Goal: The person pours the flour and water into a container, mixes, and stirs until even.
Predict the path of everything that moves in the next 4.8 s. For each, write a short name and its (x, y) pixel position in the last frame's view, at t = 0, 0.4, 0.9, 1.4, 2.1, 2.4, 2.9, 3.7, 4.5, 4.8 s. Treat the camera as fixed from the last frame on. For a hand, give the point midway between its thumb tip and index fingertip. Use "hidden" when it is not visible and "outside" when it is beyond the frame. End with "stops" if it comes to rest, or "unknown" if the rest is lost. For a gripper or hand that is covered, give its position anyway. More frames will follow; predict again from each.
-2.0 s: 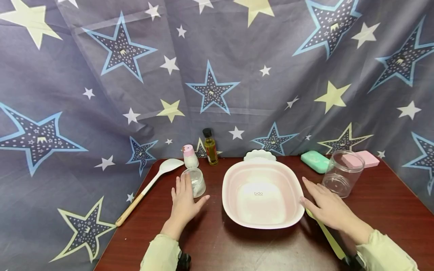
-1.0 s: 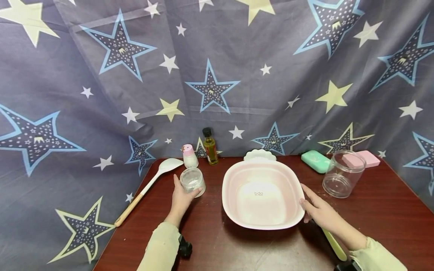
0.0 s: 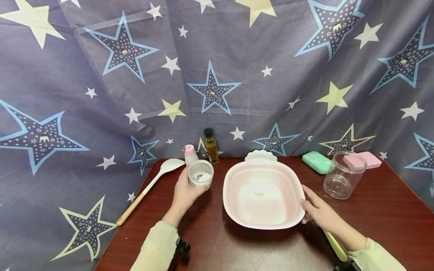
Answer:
small clear flour jar: (201, 175) (215, 171) (232, 174) (243, 175) (246, 180) (249, 180) (252, 180) (253, 183) (236, 170) (218, 163)
left hand: (197, 175) (211, 171) (224, 173) (236, 174) (244, 174) (248, 177) (252, 180) (252, 185) (231, 170) (214, 164)

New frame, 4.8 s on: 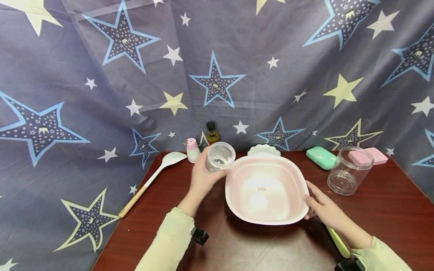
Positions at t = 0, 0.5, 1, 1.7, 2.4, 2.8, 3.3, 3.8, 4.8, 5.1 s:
small clear flour jar: (220, 157) (202, 169) (198, 175) stops
left hand: (216, 158) (198, 166) (193, 171) (182, 176) (222, 189) (230, 193) stops
right hand: (297, 187) (297, 188) (297, 187) (297, 187) (298, 187) (300, 188) (344, 187) (369, 176) (349, 167) (347, 166)

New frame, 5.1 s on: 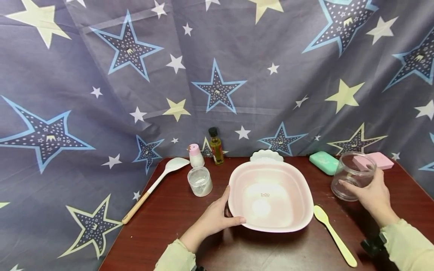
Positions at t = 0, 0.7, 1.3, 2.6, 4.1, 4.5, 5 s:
large clear plastic jar: (353, 176) (328, 171) (308, 176) (294, 179) (296, 169) (298, 169) (311, 160)
right hand: (351, 171) (327, 172) (307, 174) (291, 177) (282, 169) (285, 169) (310, 161)

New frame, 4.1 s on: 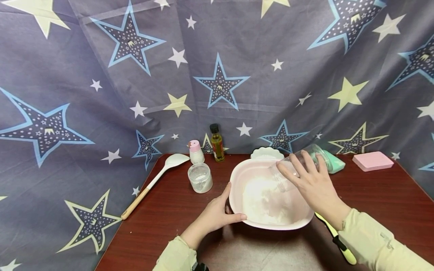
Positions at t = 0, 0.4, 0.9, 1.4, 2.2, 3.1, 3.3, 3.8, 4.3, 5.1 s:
large clear plastic jar: (300, 167) (301, 167) (314, 157) (344, 168) (346, 173) stops
yellow plastic spoon: (334, 232) (334, 232) (334, 232) (334, 232) (334, 232) (334, 232) (334, 232) (335, 228) (341, 198) (309, 188)
right hand: (285, 167) (288, 167) (313, 159) (341, 164) (348, 184) (336, 239) (337, 243) (338, 239) (340, 211) (309, 186)

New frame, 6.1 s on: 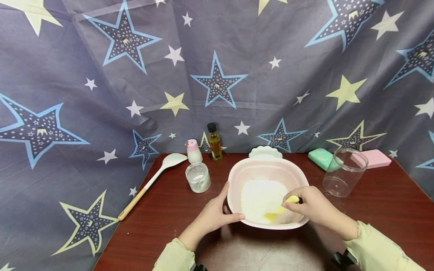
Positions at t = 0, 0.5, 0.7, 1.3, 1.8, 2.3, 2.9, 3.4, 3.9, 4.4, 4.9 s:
yellow plastic spoon: (282, 209) (267, 199) (270, 193) (288, 186) (296, 197) (289, 206) (269, 201) (266, 186) (286, 182) (295, 192) (280, 204)
right hand: (278, 203) (265, 197) (268, 191) (285, 185) (292, 193) (284, 199) (267, 196) (264, 183) (285, 181) (295, 189) (275, 198)

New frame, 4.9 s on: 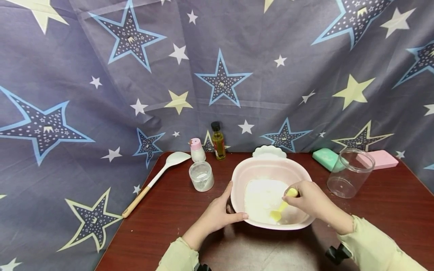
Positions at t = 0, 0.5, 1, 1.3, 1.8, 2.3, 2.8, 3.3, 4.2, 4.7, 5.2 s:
yellow plastic spoon: (284, 205) (267, 201) (267, 185) (275, 182) (292, 184) (295, 194) (291, 205) (271, 203) (282, 186) (296, 196) (289, 208)
right hand: (279, 199) (264, 196) (264, 184) (272, 180) (290, 185) (294, 191) (285, 199) (267, 199) (280, 184) (293, 192) (284, 202)

